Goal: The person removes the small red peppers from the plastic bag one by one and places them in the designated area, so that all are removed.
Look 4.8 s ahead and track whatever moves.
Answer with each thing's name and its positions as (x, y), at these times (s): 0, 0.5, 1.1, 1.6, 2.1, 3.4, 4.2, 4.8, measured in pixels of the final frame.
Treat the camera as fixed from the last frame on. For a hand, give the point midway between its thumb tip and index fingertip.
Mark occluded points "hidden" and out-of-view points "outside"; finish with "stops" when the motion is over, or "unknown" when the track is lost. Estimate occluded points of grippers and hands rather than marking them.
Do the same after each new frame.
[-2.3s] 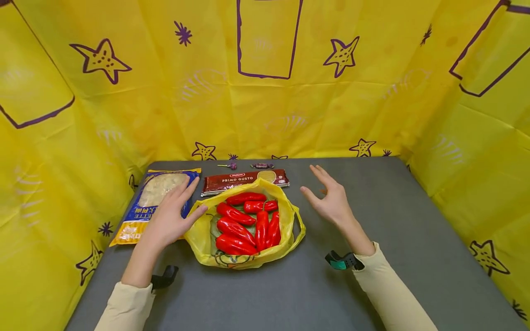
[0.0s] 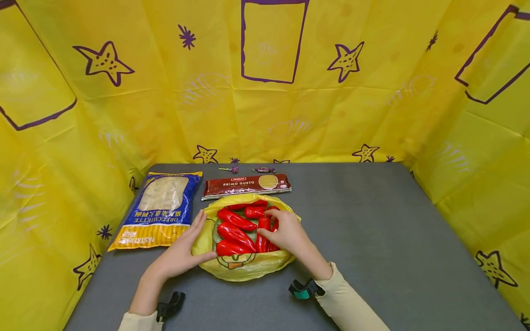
small red pepper: (263, 234) (261, 236) (260, 235) (259, 232) (260, 231) (275, 212) (305, 200) (313, 194)
right hand: (258, 224) (255, 229) (253, 225) (251, 222) (252, 219) (270, 198) (303, 186) (311, 181)

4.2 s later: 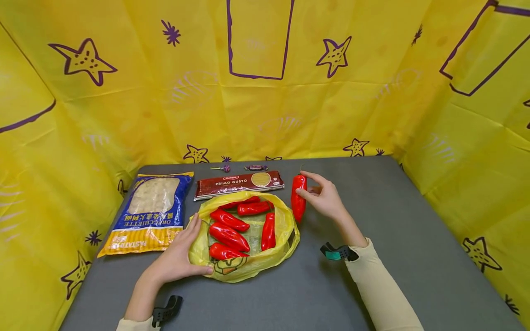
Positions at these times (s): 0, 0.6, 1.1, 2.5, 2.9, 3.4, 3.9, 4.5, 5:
small red pepper: (298, 197) (306, 190) (306, 188) (303, 180) stops
right hand: (296, 182) (304, 177) (302, 176) (299, 170) (306, 168) (309, 175) (284, 188) (250, 219) (258, 221)

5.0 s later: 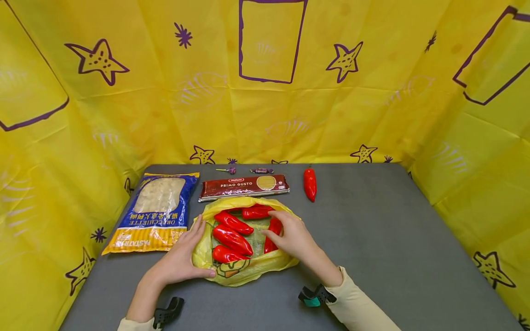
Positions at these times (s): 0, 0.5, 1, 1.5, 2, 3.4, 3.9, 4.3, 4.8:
small red pepper: (272, 234) (272, 236) (268, 237) (263, 238) (261, 238) (265, 221) (277, 211) (295, 199) (325, 189)
right hand: (262, 225) (267, 229) (263, 231) (257, 230) (252, 229) (261, 206) (274, 194) (293, 185) (324, 174)

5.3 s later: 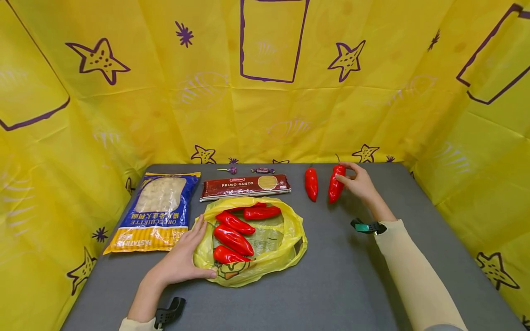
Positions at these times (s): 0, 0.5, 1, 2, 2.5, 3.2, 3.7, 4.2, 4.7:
right hand: (336, 169) (334, 173) (333, 170) (336, 170) (339, 172) (297, 186) (260, 201) (243, 222) (248, 217)

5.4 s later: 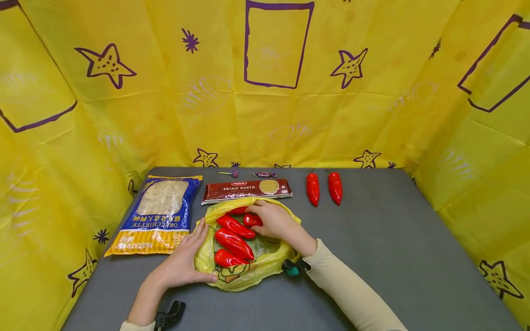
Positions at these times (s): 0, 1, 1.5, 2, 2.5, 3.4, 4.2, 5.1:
small red pepper: (256, 220) (257, 227) (257, 224) (264, 228) (266, 230) (287, 213) (330, 205) (356, 198)
right hand: (245, 222) (246, 230) (246, 224) (248, 224) (252, 224) (280, 200) (326, 191) (355, 184)

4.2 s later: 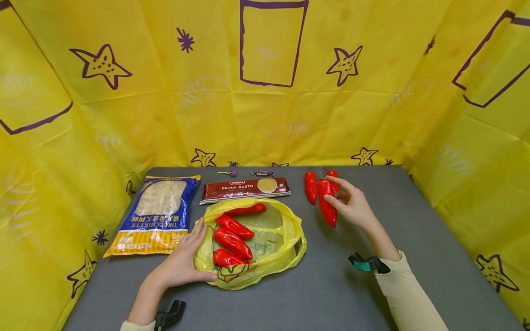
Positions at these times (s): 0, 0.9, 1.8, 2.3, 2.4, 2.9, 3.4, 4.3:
small red pepper: (327, 202) (353, 195) (354, 187) stops
right hand: (324, 189) (352, 181) (353, 174) (354, 173) (354, 173) (357, 173) stops

